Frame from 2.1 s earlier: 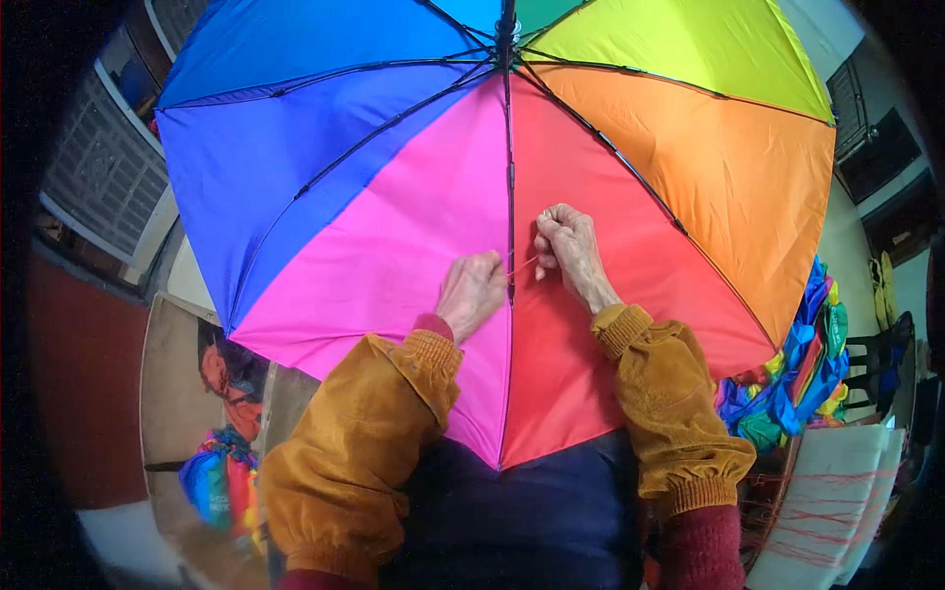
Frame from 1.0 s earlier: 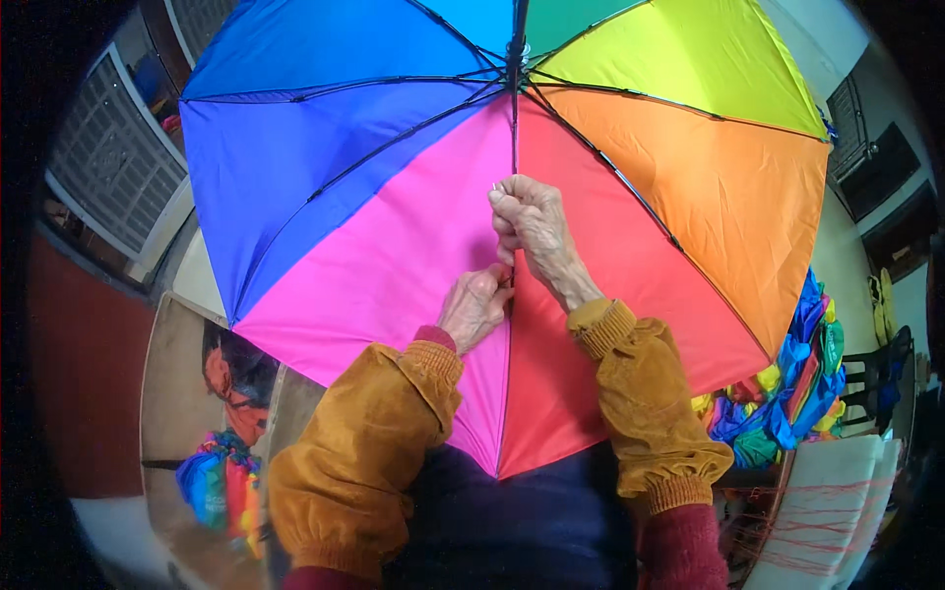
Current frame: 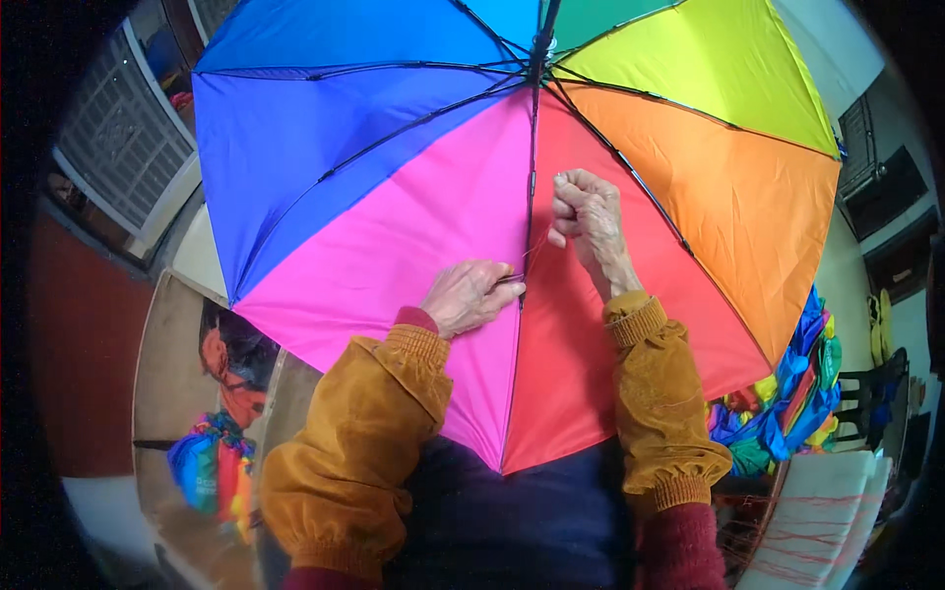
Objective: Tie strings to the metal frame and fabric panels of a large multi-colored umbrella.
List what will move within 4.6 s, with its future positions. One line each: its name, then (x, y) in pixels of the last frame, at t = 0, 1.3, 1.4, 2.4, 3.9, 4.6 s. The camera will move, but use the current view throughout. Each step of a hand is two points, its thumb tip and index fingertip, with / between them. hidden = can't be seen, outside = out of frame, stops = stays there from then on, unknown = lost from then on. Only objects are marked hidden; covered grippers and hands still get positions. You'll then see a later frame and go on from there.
large rainbow umbrella: (536, 80) (536, 80) (536, 80) (536, 83) (553, 98) (559, 92)
small dark thread snips: (506, 279) (513, 284) (513, 284) (525, 185) (530, 192) (507, 184)
needle with red thread: (558, 180) (559, 187) (559, 187) (643, 176) (574, 186) (553, 203)
left hand: (511, 291)/(505, 278) (514, 288)/(508, 288) (513, 289)/(507, 289) (537, 196)/(532, 175) (544, 195)/(540, 205) (535, 191)/(539, 194)
right hand: (556, 176)/(556, 190) (561, 175)/(561, 191) (561, 176)/(562, 192) (656, 171)/(646, 177) (576, 190)/(571, 203) (568, 209)/(568, 211)

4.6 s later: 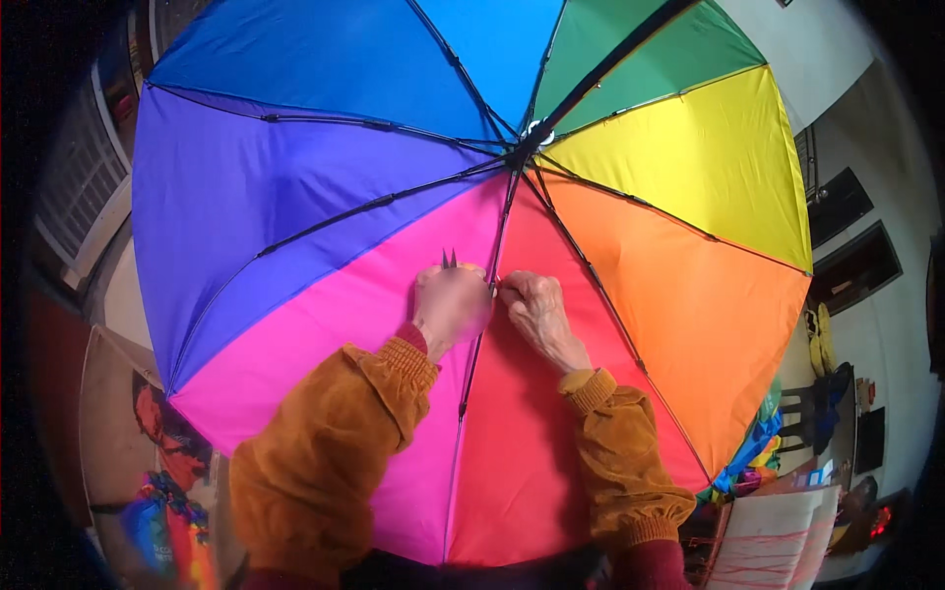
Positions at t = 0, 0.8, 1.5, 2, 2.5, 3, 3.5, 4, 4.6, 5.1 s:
large rainbow umbrella: (517, 162) (504, 162) (488, 163) (488, 163) (489, 162) (487, 164) (485, 163) (482, 163) stops
small dark thread snips: (449, 264) (464, 264) (465, 265) (467, 265) (465, 265) (463, 267) (472, 268) stops
right hand: (513, 291)/(513, 292) (515, 277)/(516, 276) (499, 310)/(507, 327) stops

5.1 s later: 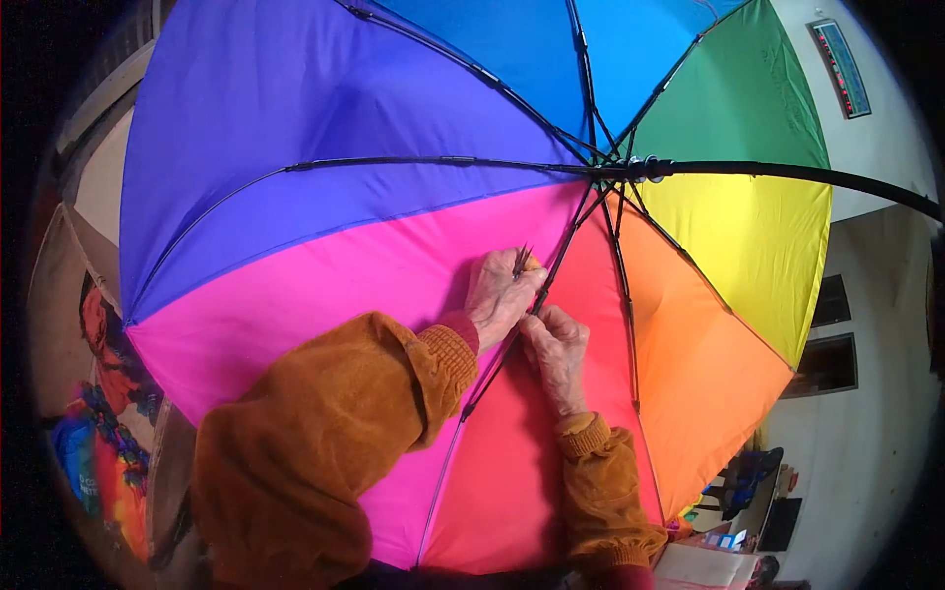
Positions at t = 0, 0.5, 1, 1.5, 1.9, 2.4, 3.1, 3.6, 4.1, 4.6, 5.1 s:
small dark thread snips: (520, 263) (513, 258) (496, 254) (497, 256) (504, 257) (518, 257) (502, 258) (507, 260) (519, 260) (503, 257) (514, 258)
needle with red thread: hidden hidden (593, 293) (537, 288) (543, 285) (539, 281) (534, 275) (528, 298) (542, 293) (555, 289) (540, 275)
left hand: (542, 271)/(535, 281) (542, 266)/(533, 277) (525, 266)/(517, 277) (527, 266)/(521, 273) (534, 270)/(529, 275) (545, 263)/(536, 272) (525, 261)/(519, 270) (532, 262)/(526, 271) (547, 274)/(532, 278) (533, 264)/(523, 274) (539, 269)/(528, 277)
right hand: (527, 317)/(533, 337) (551, 285)/(552, 280) (594, 299)/(593, 298) (548, 307)/(548, 303) (551, 293)/(553, 297) (551, 286)/(554, 280) (558, 289)/(560, 285) (535, 307)/(538, 317) (563, 286)/(566, 282) (574, 299)/(578, 294) (541, 290)/(544, 282)

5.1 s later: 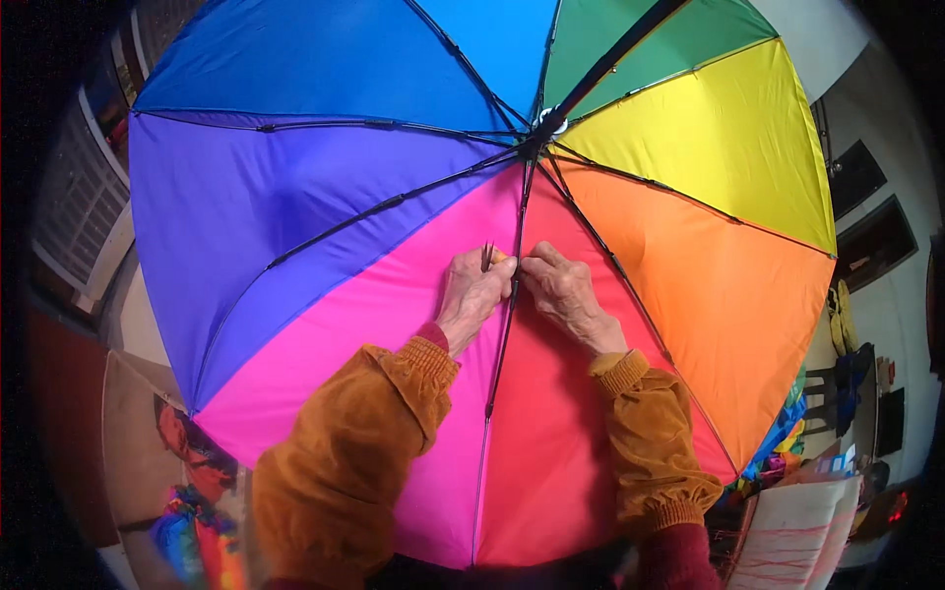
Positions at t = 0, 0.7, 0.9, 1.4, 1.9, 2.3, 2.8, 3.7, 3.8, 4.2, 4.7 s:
needle with red thread: (518, 264) (551, 245) (577, 242) (517, 272) (517, 265) (523, 272) (523, 247) (522, 190) (517, 195) (521, 263) (520, 265)
left hand: (512, 259)/(506, 271) (515, 275)/(505, 275) (518, 280)/(508, 277) (501, 265)/(501, 274) (509, 263)/(509, 269) (508, 253)/(503, 261) (505, 253)/(503, 264) (524, 254)/(516, 259) (523, 256)/(516, 261) (510, 256)/(506, 265) (511, 262)/(504, 277)
right hand: (528, 277)/(525, 269) (560, 243)/(550, 250) (575, 250)/(572, 260) (535, 289)/(536, 288) (532, 282)/(527, 279) (543, 267)/(538, 262) (524, 266)/(522, 257) (526, 187)/(528, 201) (521, 193)/(525, 208) (539, 279)/(543, 273) (544, 287)/(541, 279)

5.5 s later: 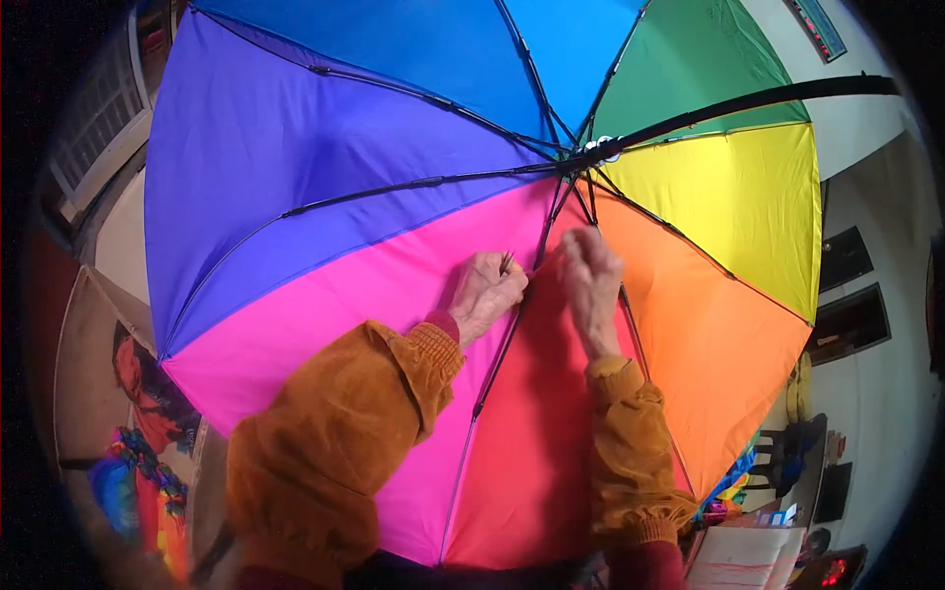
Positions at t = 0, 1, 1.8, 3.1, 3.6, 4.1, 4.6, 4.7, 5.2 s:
small dark thread snips: (505, 264) hidden (495, 253) hidden (524, 250) (513, 267) (493, 258) stops
needle with red thread: hidden (573, 193) (543, 262) (558, 242) (577, 245) (567, 269) (572, 264) (574, 262) (595, 248)
left hand: (522, 276)/(516, 287) (524, 278)/(519, 279) (522, 266)/(513, 276) (560, 259)/(557, 260) (556, 263)/(549, 272) (539, 287)/(526, 293) (511, 282)/(497, 286) (504, 283)/(490, 286) (537, 269)/(537, 274)
right hand: (558, 245)/(558, 248) (581, 191)/(577, 205) (556, 268)/(556, 270) (567, 241)/(561, 241) (574, 240)/(568, 245) (595, 238)/(586, 242) (604, 240)/(597, 243) (610, 238)/(602, 241) (620, 233)/(612, 234)

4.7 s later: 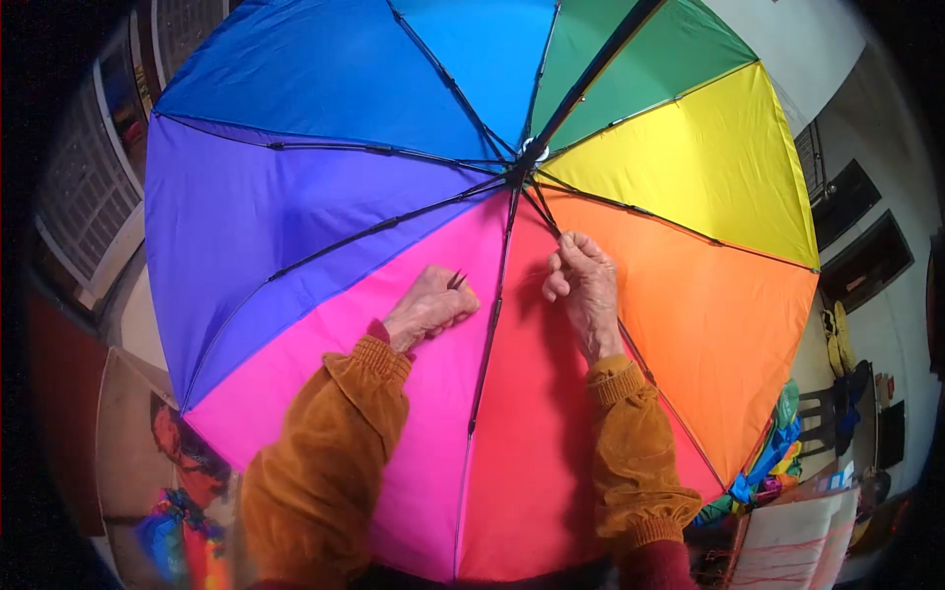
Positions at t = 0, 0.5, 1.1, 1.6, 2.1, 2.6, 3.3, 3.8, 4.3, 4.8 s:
small dark thread snips: (456, 282) (458, 277) (460, 273) (465, 278) (468, 279) (472, 279) (477, 282) hidden hidden hidden
needle with red thread: (540, 268) (556, 250) (503, 281) (502, 285) (504, 286) (495, 281) (511, 236) (503, 197) (444, 209) (444, 212)
left hand: (478, 303)/(465, 308) (508, 283)/(509, 288) (488, 284)/(482, 291) (493, 289)/(486, 296) (495, 295)/(488, 300) (495, 299)/(488, 299) (498, 294)/(492, 305) (502, 291)/(500, 298) (492, 292)/(491, 296) (495, 298)/(489, 304)
right hand: (570, 237)/(564, 241) (578, 229)/(571, 232) (517, 291)/(519, 290) (518, 301)/(518, 299) (521, 305)/(514, 299) (513, 288)/(507, 288) (516, 231)/(517, 245) (506, 199)/(507, 214) (449, 217)/(454, 229) (449, 222)/(452, 232)

